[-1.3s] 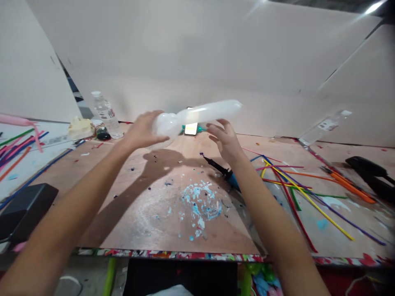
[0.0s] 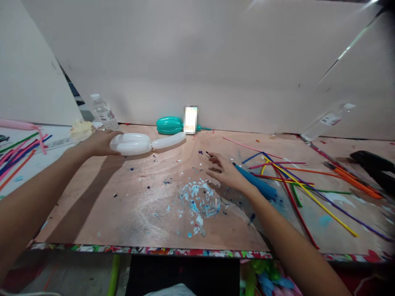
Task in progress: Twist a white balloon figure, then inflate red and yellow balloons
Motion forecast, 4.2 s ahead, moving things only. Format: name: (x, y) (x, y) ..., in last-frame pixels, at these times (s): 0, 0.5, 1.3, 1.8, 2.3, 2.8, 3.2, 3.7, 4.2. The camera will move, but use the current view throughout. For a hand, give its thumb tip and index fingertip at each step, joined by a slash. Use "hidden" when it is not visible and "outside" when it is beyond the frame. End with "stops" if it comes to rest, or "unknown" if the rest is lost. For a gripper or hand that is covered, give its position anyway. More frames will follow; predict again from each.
white twisted balloon figure: (143, 145) (154, 144) (233, 126) (236, 134) (236, 134) (236, 134) (231, 132) hidden hidden
blue and black hand pump: (248, 177) (248, 177) (248, 177) (248, 177) (235, 168) (171, 149) (170, 150) (156, 155) (156, 156)
left hand: (119, 153)/(122, 133) (133, 154)/(138, 131) (213, 141)/(218, 117) (198, 139)/(200, 136) (174, 157)/(174, 157) (174, 123)/(174, 133) (180, 141)/(180, 140) (155, 137)/(158, 140) (154, 138)/(158, 141)
right hand: (207, 170)/(206, 154) (209, 169)/(208, 153) (191, 200)/(184, 184) (192, 204)/(187, 192) (225, 167)/(232, 164) (209, 158)/(207, 151) (227, 138)/(229, 128) unknown

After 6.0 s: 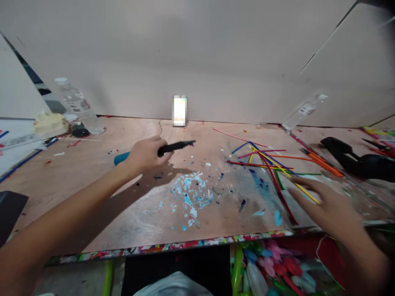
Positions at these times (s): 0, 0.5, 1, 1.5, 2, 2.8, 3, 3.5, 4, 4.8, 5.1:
long red balloon: (254, 165) (251, 162) (236, 160) (229, 158) (219, 153) stops
left hand: (171, 152)/(166, 151) (174, 164)/(169, 161) (174, 164)/(169, 161) (174, 162)/(168, 160) (171, 155)/(163, 154) stops

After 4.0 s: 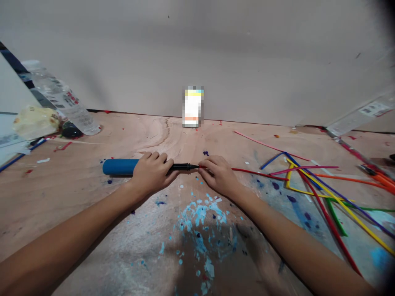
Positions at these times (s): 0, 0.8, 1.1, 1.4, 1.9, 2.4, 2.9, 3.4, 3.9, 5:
blue and black hand pump: (133, 169) (134, 169) (133, 169) (133, 169) (134, 169) (168, 154) (155, 202) (252, 198) (220, 208) (208, 199)
long red balloon: (244, 171) (244, 171) (243, 171) (243, 171) (243, 170) (220, 163) (261, 189) (191, 214) (196, 80) (166, 109)
left hand: (179, 171)/(169, 166) (179, 172)/(169, 167) (179, 172)/(169, 167) (179, 172)/(170, 168) (179, 172)/(169, 168) (180, 155)/(171, 159) (201, 164)/(191, 172) (192, 129)/(204, 130) (194, 90)/(214, 88) (170, 102)/(177, 117)
right hand: (201, 169)/(199, 168) (202, 171)/(200, 168) (202, 171)/(201, 170) (201, 171)/(199, 170) (201, 172)/(199, 167) (203, 157)/(195, 160) (221, 139)/(215, 141) (172, 110)/(178, 126) (202, 85)/(191, 112) (196, 207)/(197, 184)

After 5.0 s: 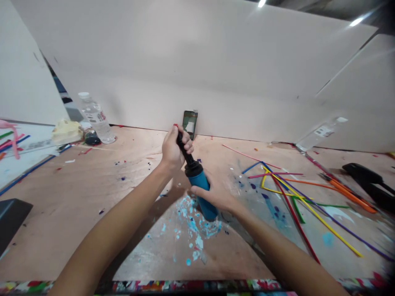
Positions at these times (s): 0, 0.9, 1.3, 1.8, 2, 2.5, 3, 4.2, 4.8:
blue and black hand pump: (198, 181) (177, 191) (177, 188) (183, 179) (186, 178) (180, 180) (177, 191) (196, 177) (193, 175)
long red balloon: (176, 126) (154, 141) (147, 145) (149, 123) (155, 129) (142, 124) (142, 135) (159, 155) (160, 157)
right hand: (191, 189)/(191, 177) (191, 211)/(184, 209) (192, 206)/(187, 207) (198, 193)/(193, 206) (199, 189)/(194, 206) (195, 193)/(187, 201) (194, 206)/(186, 210) (203, 194)/(202, 177) (197, 186)/(201, 167)

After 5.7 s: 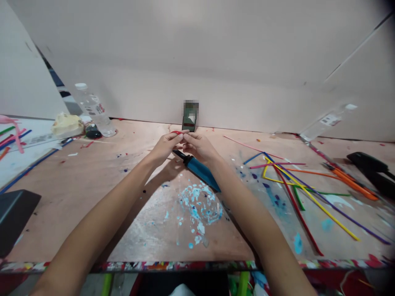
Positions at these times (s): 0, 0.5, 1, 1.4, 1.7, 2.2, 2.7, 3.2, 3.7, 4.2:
blue and black hand pump: (198, 169) (198, 169) (198, 169) (198, 169) (198, 169) (198, 169) (199, 171) (215, 162) (217, 167) (218, 167)
long red balloon: (178, 132) (176, 131) (174, 132) (175, 133) (179, 146) (164, 161) (162, 158) (159, 156) stops
left hand: (185, 135)/(187, 138) (183, 134)/(186, 135) (184, 135)/(182, 141) (183, 135)/(181, 144) (181, 132)/(182, 129) (187, 136)/(181, 144) (181, 137)/(179, 142) (175, 138)/(173, 141) (175, 138)/(175, 139) (177, 142)/(176, 143)
right hand: (183, 135)/(181, 138) (182, 136)/(185, 141) (183, 139)/(184, 142) (184, 139)/(185, 141) (183, 141)/(184, 141) (184, 140)/(184, 140) (180, 148)/(179, 141) (191, 160)/(189, 158) (189, 149)/(194, 155) (190, 150)/(195, 157)

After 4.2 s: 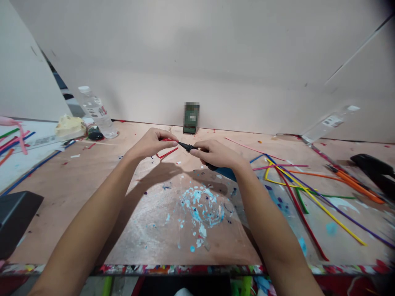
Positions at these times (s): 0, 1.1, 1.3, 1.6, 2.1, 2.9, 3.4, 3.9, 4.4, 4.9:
blue and black hand pump: (220, 169) (193, 173) (195, 176) (199, 180) (209, 188) (216, 195) (218, 196) (218, 194) (218, 194) (216, 190)
long red balloon: (161, 157) (170, 148) (174, 149) (183, 153) (193, 165) (198, 187) (205, 179) (205, 178) (236, 188) (231, 166)
left hand: (178, 144)/(177, 145) (183, 118)/(177, 121) (190, 124)/(186, 124) (201, 131)/(197, 130) (227, 137)/(221, 138) (219, 141)/(225, 137) (225, 138)/(229, 138) (234, 144)/(225, 145) (227, 148)/(221, 155) (245, 130)/(245, 135)
right hand: (191, 151)/(197, 159) (180, 145)/(180, 152) (202, 130)/(200, 127) (209, 137)/(201, 132) (234, 133)/(229, 143) (245, 135)/(238, 142) (246, 137)/(237, 143) (247, 145)/(242, 150) (242, 154)/(251, 164) (237, 144)/(239, 151)

